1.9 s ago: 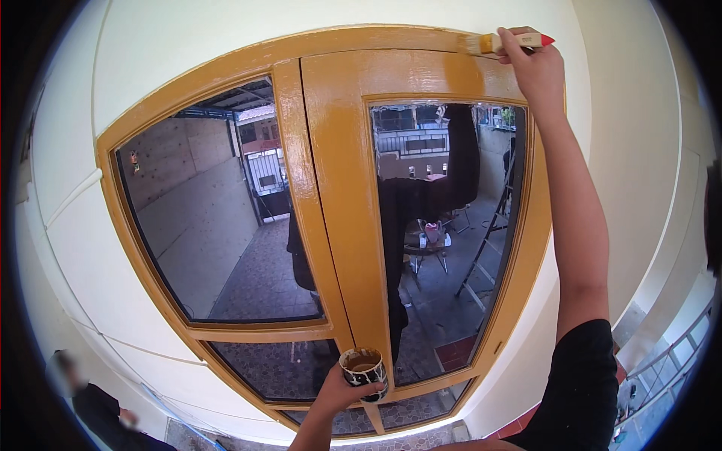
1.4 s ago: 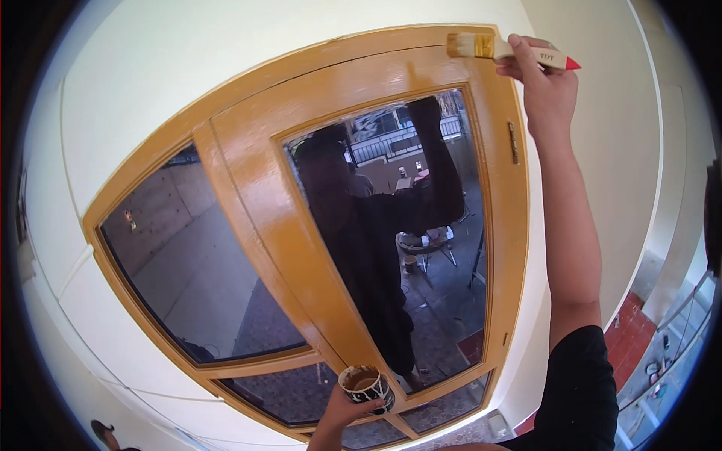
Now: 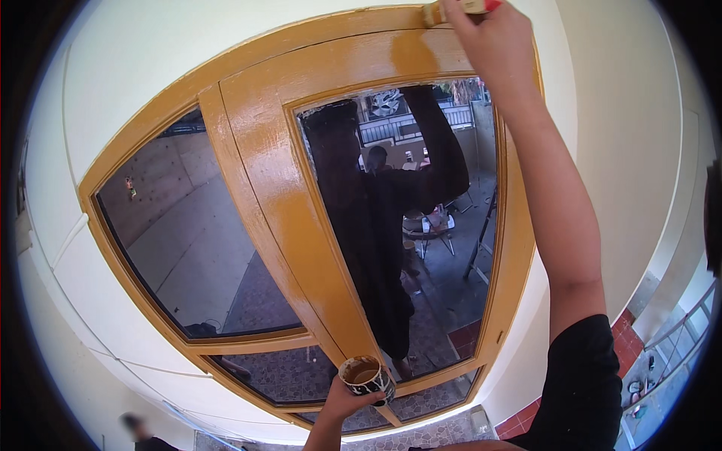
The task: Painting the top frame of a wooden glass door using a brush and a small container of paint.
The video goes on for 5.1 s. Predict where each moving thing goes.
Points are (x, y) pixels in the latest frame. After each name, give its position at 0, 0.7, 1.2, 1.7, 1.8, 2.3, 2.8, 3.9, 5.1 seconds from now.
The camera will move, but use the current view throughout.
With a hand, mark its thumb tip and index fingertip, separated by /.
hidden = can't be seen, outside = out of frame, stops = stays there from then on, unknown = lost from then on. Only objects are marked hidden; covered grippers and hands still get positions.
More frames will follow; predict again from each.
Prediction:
wooden paintbrush with red tip: (463, 8) (395, 8) (433, 5) (495, 11) (508, 10) (442, 8) outside (471, 0) (501, 10)
small black-and-white paint cup: (368, 381) (349, 385) (345, 387) (351, 386) (353, 386) (365, 380) (360, 383) (372, 368) (370, 375)
left hand: (385, 394)/(375, 366) (363, 397)/(353, 368) (360, 402)/(349, 371) (366, 400)/(356, 371) (368, 400)/(357, 371) (382, 394)/(372, 365) (376, 396)/(364, 366) (391, 381)/(376, 352) (387, 388)/(372, 356)
right hand: outside/(461, 5) (377, 2)/(394, 7) outside/(427, 2) (486, 2)/(491, 8) outside/(502, 6) outside/(439, 3) outside outside (490, 1)/(500, 8)

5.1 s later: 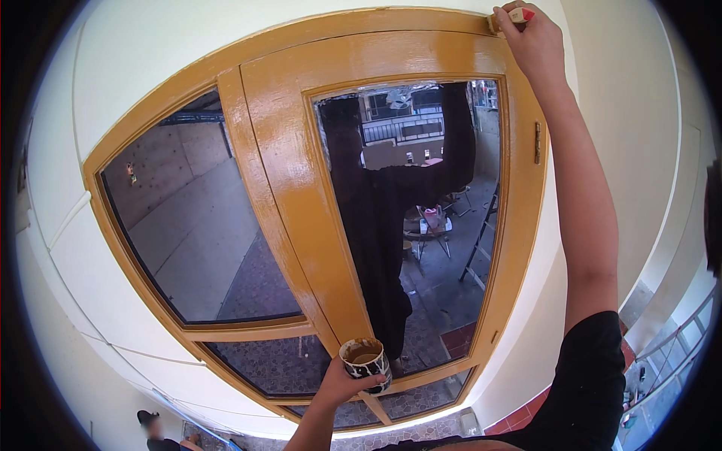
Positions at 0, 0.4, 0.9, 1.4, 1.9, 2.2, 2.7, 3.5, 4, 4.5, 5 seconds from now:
wooden paintbrush with red tip: (510, 18) (414, 13) outside (439, 2) (454, 4) (494, 10) (538, 21) (563, 215) (474, 374) (498, 377) (505, 374)
small black-and-white paint cup: (367, 365) (358, 367) (349, 369) (355, 367) (360, 367) (367, 366) (370, 366) (372, 389) (396, 387) (415, 380) (426, 377)
left hand: (383, 378)/(369, 347) (375, 380)/(361, 351) (366, 380)/(353, 351) (371, 378)/(356, 348) (377, 378)/(361, 350) (383, 377)/(367, 348) (387, 378)/(370, 350) (387, 402)/(378, 376) (413, 401)/(403, 377) (430, 392)/(423, 370) (441, 388)/(432, 367)
right hand: (500, 9)/(509, 16) outside/(419, 7) outside outside outside/(454, 6) (488, 3)/(496, 13) (528, 11)/(531, 16) (571, 206)/(565, 206) (486, 370)/(482, 371) (511, 374)/(505, 377) (516, 373)/(511, 374)

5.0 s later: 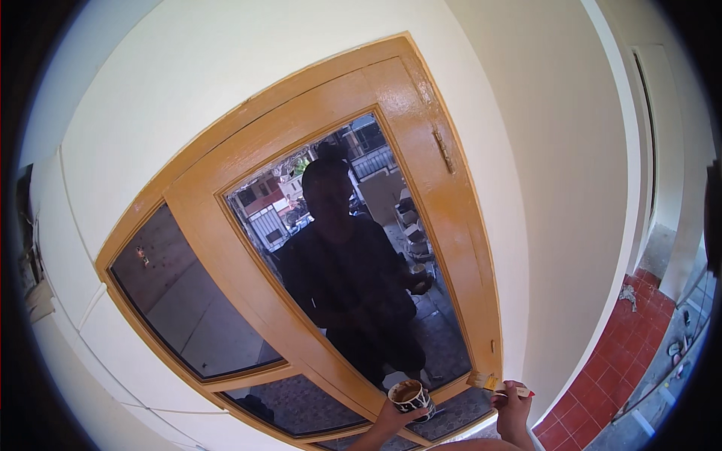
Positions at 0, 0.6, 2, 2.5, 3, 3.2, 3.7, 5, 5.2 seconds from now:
wooden paintbrush with red tip: (500, 386) (483, 387) (388, 421) (410, 412) (426, 400) (430, 399) (442, 398) (415, 414) (407, 405)
small black-and-white paint cup: (412, 400) (404, 407) (356, 442) (373, 430) (380, 423) (383, 420) (393, 419) (371, 442) (365, 440)
left hand: (427, 410)/(419, 390) (420, 417)/(409, 394) outside/(360, 432) (387, 442)/(378, 420) (397, 435)/(386, 415) (399, 431)/(389, 411) (406, 429)/(396, 410) outside/(375, 430) outside/(361, 424)
right hand: (511, 383)/(508, 384) (495, 383)/(492, 384) (397, 418)/(393, 417) (423, 404)/(416, 406) (440, 392)/(433, 395) (445, 392)/(436, 395) (457, 390)/(449, 393) (426, 408)/(418, 410) (419, 399)/(417, 397)

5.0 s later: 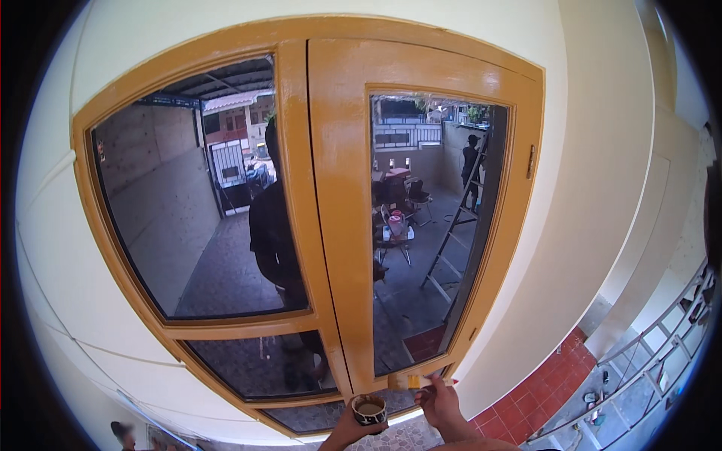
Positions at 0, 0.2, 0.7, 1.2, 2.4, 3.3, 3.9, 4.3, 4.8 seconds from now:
wooden paintbrush with red tip: (423, 382) (428, 371) (412, 380) (385, 402) (383, 409) (400, 399) (390, 411) stops
small black-and-white paint cup: (370, 412) (366, 410) (356, 396) (357, 414) (368, 421) (365, 416) (359, 419) (354, 424) (355, 425)
left hand: (387, 424)/(370, 399) (384, 425)/(358, 392) (372, 414)/(353, 378) (371, 433)/(354, 397) (376, 440)/(363, 404) (380, 436)/(360, 398) (376, 437)/(357, 399) (371, 442)/(349, 396) (372, 443)/(351, 397)
right hand: (436, 377)/(425, 379) (443, 365)/(437, 363) (433, 373)/(428, 365) (381, 404)/(385, 397) (374, 411)/(381, 404) (399, 396)/(405, 388) (385, 411)/(390, 406) (372, 419)/(376, 414) (374, 416)/(379, 412)

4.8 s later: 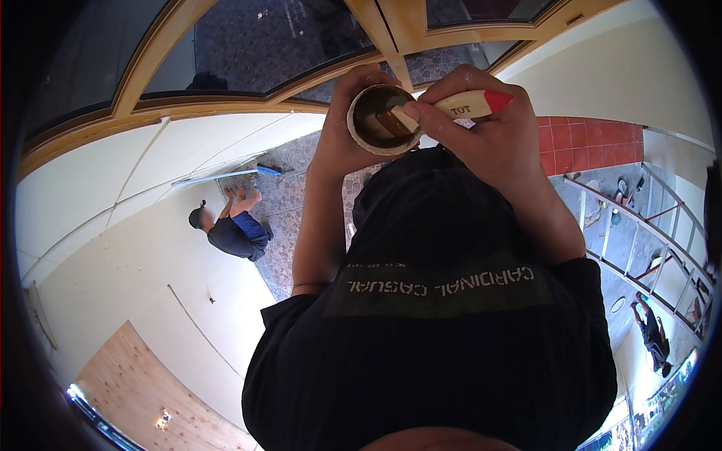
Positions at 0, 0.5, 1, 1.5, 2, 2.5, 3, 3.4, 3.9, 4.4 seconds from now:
wooden paintbrush with red tip: (438, 113) (440, 108) (452, 113) (461, 87) (452, 67) (458, 52) (471, 50) (483, 43) (485, 44) (496, 43)
small black-and-white paint cup: (384, 120) (383, 121) (382, 123) (394, 102) (397, 84) (395, 68) (402, 63) (420, 57) (418, 54) (439, 48)
left hand: (413, 152)/(374, 67) (412, 151)/(375, 69) (413, 153)/(374, 71) (413, 136)/(374, 62) (420, 114)/(389, 62) (427, 100)/(394, 43) (432, 95)/(403, 41) (450, 87)/(415, 33) (444, 83)/(413, 33) (462, 79)/(434, 18)
right hand: (415, 115)/(425, 103) (420, 113)/(429, 103) (449, 102)/(454, 98) (466, 72)/(473, 75) (462, 53)/(462, 55) (475, 42)/(469, 43) (491, 38)/(482, 39) (505, 35)/(497, 35) (503, 37)/(498, 39) (514, 35)/(506, 32)

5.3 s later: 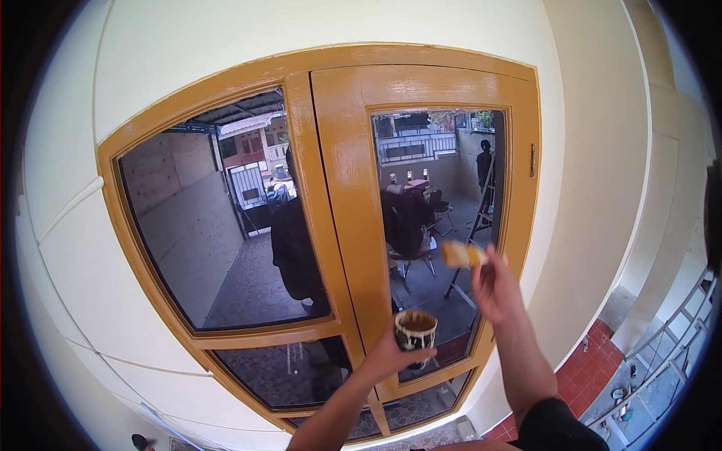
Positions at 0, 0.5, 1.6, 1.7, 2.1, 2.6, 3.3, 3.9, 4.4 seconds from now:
wooden paintbrush with red tip: (474, 256) (485, 83) (453, 45) (448, 46) (440, 37) (446, 42) (455, 38) (454, 38) (430, 28)
small black-and-white paint cup: (415, 338) (430, 272) (402, 319) (401, 320) (396, 323) (393, 325) (391, 329) stops
left hand: (435, 352)/(414, 318) (455, 276)/(434, 246) (426, 328)/(405, 297) (424, 329)/(404, 298) (416, 332)/(398, 302) (414, 332)/(397, 304) (412, 337)/(391, 307) stops
right hand: (493, 246)/(489, 253) (496, 78)/(490, 81) (442, 40)/(452, 42) (436, 40)/(447, 44) (432, 29)/(444, 34) (434, 36)/(447, 40) (450, 30)/(456, 36) (440, 33)/(454, 35) (427, 17)/(435, 27)

